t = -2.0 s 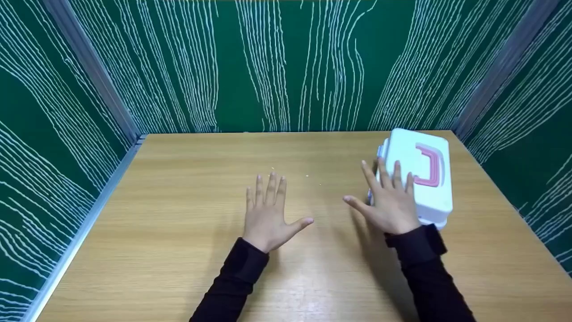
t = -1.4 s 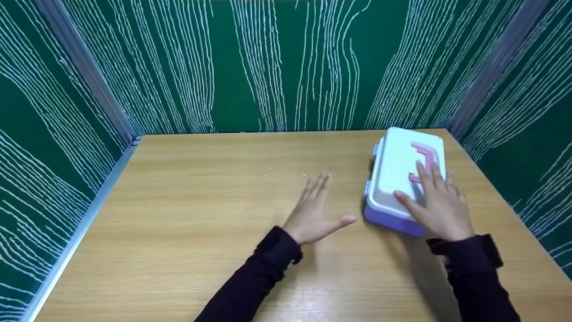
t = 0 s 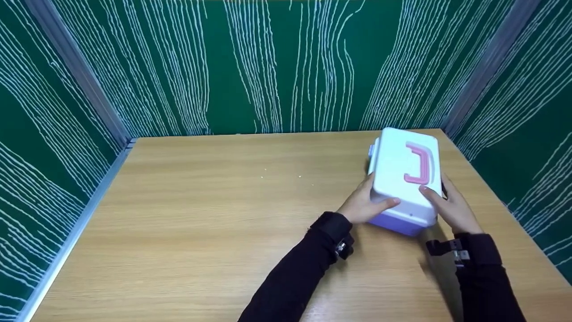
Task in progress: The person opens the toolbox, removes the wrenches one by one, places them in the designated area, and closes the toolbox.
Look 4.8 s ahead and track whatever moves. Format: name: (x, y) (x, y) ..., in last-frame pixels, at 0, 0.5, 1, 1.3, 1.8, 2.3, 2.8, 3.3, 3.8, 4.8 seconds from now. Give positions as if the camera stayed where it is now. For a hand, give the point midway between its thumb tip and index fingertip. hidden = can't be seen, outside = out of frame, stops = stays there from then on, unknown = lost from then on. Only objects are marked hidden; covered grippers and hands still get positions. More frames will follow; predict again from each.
purple toolbox with white lid and pink handle: (405, 180) (402, 180) (388, 180) (378, 180) (357, 181) (337, 186) (320, 192) (307, 198) stops
left hand: (402, 180) (398, 181) (380, 184) (368, 182) (346, 183) (325, 189) (309, 198) (294, 205) (295, 202) (344, 216)
right hand: (442, 174) (439, 175) (426, 176) (414, 175) (395, 177) (373, 184) (359, 191) (347, 200) (350, 198) (351, 192)

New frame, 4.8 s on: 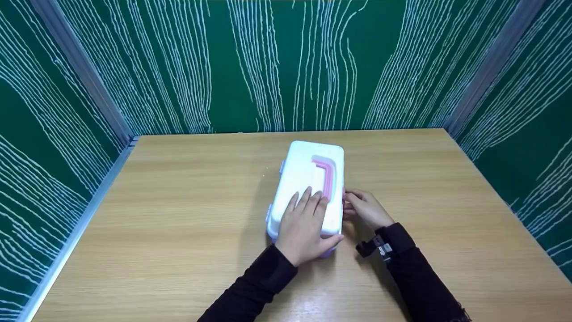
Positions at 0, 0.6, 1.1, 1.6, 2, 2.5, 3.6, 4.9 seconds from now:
right hand: (353, 191) (353, 193) (354, 194) (358, 190) (360, 186) (364, 188) (355, 202) (353, 196)

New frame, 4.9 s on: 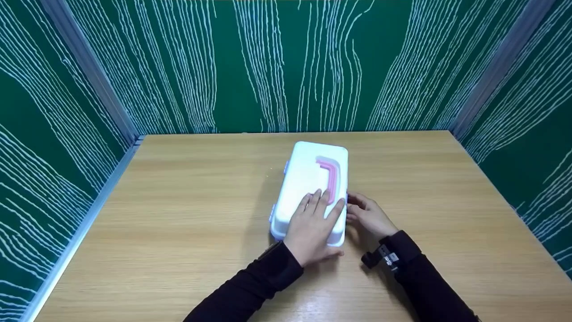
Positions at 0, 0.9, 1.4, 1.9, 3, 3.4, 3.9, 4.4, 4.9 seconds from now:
purple toolbox with white lid and pink handle: (311, 198) (310, 197) (307, 196) (305, 194) (299, 194) (294, 194) (288, 196) (285, 197) (283, 197)
left hand: (354, 225) (350, 214) (343, 204) (331, 194) (271, 171) (253, 170) (229, 179) (226, 190) (219, 206)

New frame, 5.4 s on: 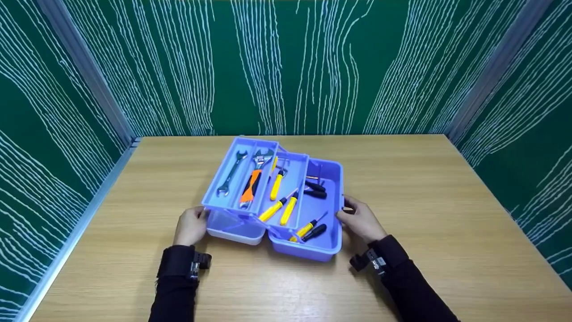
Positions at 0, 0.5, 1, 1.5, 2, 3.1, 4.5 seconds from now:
silver double open-ended wrench: (232, 173) (232, 173) (232, 173) (232, 173) (234, 172) (235, 171) (267, 177)
left hand: (219, 213) (217, 206) (216, 165) (243, 158) (245, 173) (248, 172) (277, 178)
right hand: (348, 203) (348, 202) (348, 202) (348, 202) (348, 203) (349, 202) (356, 185)

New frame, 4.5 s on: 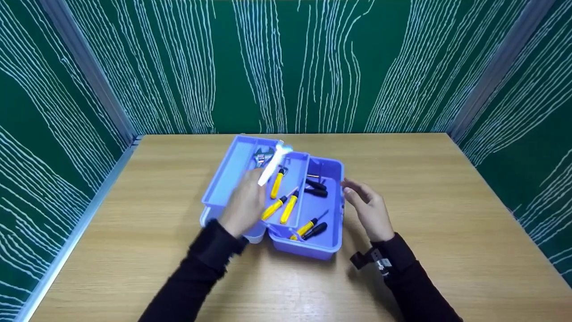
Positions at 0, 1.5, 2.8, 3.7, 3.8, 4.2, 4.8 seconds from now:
silver double open-ended wrench: (266, 175) (342, 203) (378, 192) (371, 200) stops
left hand: (278, 176) (303, 202) (224, 183) stops
right hand: (357, 184) (351, 197) (386, 185) (381, 200) (381, 202) (381, 208) (376, 187)

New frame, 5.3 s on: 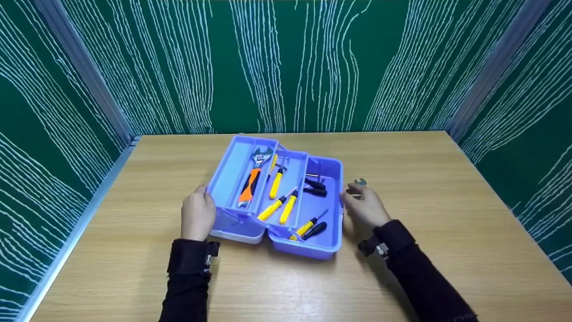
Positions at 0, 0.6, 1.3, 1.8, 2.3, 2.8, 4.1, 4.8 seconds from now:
adjustable wrench with orange and black handle: (254, 176) (254, 176) (254, 176) (254, 176) (254, 176) (253, 176) (246, 165) (295, 180)
left hand: (219, 186) (220, 185) (244, 165) (266, 175) (267, 182) (265, 185) (261, 164) (305, 183)
right hand: (357, 186) (348, 196) (348, 197) (347, 196) (347, 197) (347, 197) (349, 193) (348, 183)

